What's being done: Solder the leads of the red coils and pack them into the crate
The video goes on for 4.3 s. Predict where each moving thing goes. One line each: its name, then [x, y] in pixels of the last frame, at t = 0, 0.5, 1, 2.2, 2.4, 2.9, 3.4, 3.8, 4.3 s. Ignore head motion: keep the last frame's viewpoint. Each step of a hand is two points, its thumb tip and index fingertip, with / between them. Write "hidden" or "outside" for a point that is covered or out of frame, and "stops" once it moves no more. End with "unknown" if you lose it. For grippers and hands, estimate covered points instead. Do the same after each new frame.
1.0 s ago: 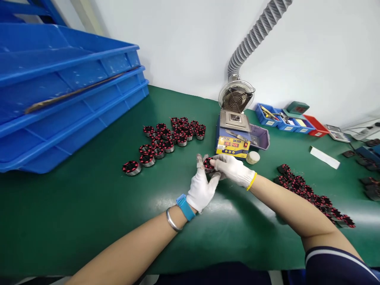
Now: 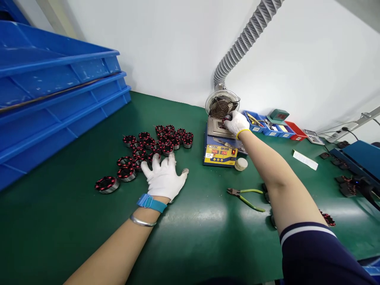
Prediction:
red wound coil: [229, 117] [231, 115] [238, 130] hidden hidden hidden hidden hidden hidden
red wound coil: hidden hidden [177, 167] [198, 184] [203, 184] [210, 181] [208, 181] [207, 183] [215, 174]
left hand: [185, 168]/[173, 152] [194, 171]/[183, 155] [186, 170]/[177, 157] [206, 189]/[200, 179] [207, 190]/[205, 174] [197, 183]/[197, 186] [190, 173]/[188, 178] [196, 178]/[193, 181] [195, 177]/[192, 179]
right hand: [226, 121]/[229, 116] [228, 118]/[231, 114] [238, 131]/[236, 127] [205, 187]/[203, 180] [207, 188]/[205, 177] [212, 186]/[212, 173] [212, 186]/[212, 174] [211, 187]/[212, 175] [217, 178]/[218, 167]

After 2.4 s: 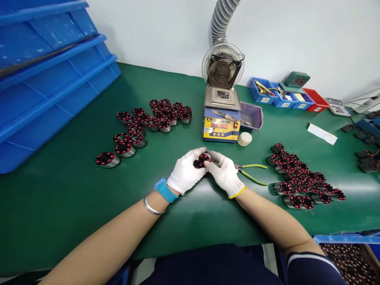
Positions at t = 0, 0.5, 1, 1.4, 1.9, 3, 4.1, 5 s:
red wound coil: [203, 160] [210, 156] [212, 157] [214, 159] [220, 150] [232, 69] [192, 143] [231, 87]
left hand: [205, 164]/[204, 150] [192, 157]/[195, 160] [183, 146]/[183, 152] [190, 152]/[189, 155] [190, 151]/[188, 153] [195, 147]/[194, 149] [199, 154]/[194, 152] [204, 156]/[201, 149]
right hand: [205, 162]/[204, 152] [211, 160]/[211, 148] [210, 161]/[211, 148] [209, 162]/[211, 150] [216, 152]/[217, 141] [232, 81]/[234, 76] [197, 146]/[198, 138] [230, 93]/[234, 84]

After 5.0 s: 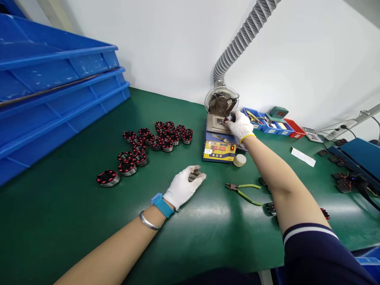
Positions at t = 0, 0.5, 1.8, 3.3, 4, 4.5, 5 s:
red wound coil: [229, 120] [232, 116] [209, 196] [206, 205] [206, 206] [206, 207] [208, 209]
green-handled cutting pliers: [241, 190] [241, 190] [233, 191] [232, 213] [233, 214] [234, 210] [233, 215]
left hand: [205, 176]/[201, 169] [205, 176]/[201, 169] [219, 209]/[217, 190] [213, 220]/[219, 204] [212, 221]/[218, 205] [213, 222]/[218, 203] [215, 224]/[219, 205]
right hand: [227, 122]/[230, 115] [229, 120]/[232, 113] [234, 207]/[232, 191] [245, 228]/[229, 214] [244, 227]/[230, 215] [239, 223]/[234, 221] [239, 227]/[234, 226]

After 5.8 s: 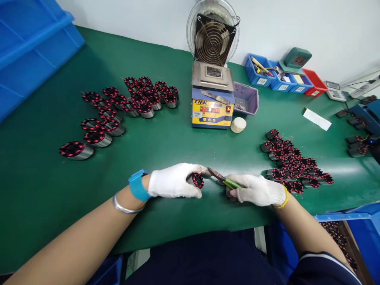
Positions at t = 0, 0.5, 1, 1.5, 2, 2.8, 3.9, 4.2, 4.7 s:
red wound coil: [197, 180] [197, 182] [198, 183] [198, 164] [199, 149] [226, 100] [226, 41] [245, 71] [262, 149]
green-handled cutting pliers: [227, 182] [227, 184] [227, 184] [230, 167] stops
left hand: [203, 196]/[212, 176] [203, 198]/[209, 180] [203, 198]/[210, 181] [210, 175]/[207, 157] [208, 173]/[192, 139] [208, 172]/[197, 139] [207, 172]/[200, 140] stops
right hand: [231, 194]/[226, 192] [233, 196]/[230, 195] [232, 195]/[232, 195] [229, 176]/[231, 159] [199, 159]/[205, 145] [227, 90]/[229, 97] [216, 44]/[226, 52] [244, 61]/[246, 64] [258, 157]/[260, 145]

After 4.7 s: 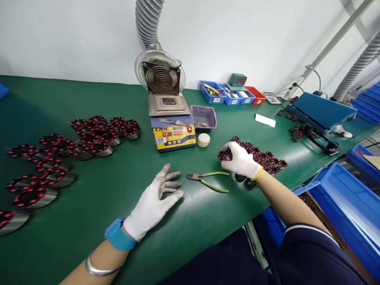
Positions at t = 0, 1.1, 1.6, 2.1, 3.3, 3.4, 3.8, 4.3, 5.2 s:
red wound coil: [102, 148] [107, 154] [147, 178] [173, 185] [181, 178] [181, 178] [185, 157] [176, 130] [162, 84]
left hand: [180, 191]/[167, 165] [121, 155]/[109, 156] [162, 175]/[148, 169] [174, 189]/[170, 172] [174, 191]/[172, 193] [174, 191]/[173, 195] [162, 180]/[164, 186] [172, 183]/[173, 183] [167, 175]/[166, 167]
right hand: [223, 163]/[222, 152] [168, 227]/[161, 209] [178, 190]/[179, 165] [173, 190]/[174, 171] [181, 182]/[183, 166] [181, 182]/[183, 167] [182, 158]/[185, 145] unknown

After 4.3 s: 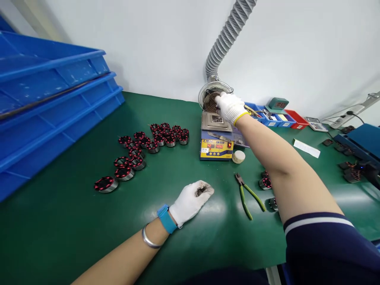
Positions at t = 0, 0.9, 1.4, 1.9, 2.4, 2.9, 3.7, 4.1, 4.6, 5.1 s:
red wound coil: [222, 145] [218, 107] [192, 169] [219, 120] [223, 114] [224, 114] [270, 177] [320, 239] hidden hidden
left hand: [210, 192]/[210, 192] [208, 183]/[206, 175] [193, 177]/[187, 161] [205, 179]/[194, 162] [205, 180]/[197, 163] [206, 180]/[198, 164] [207, 186]/[199, 168] [219, 199]/[211, 182] unknown

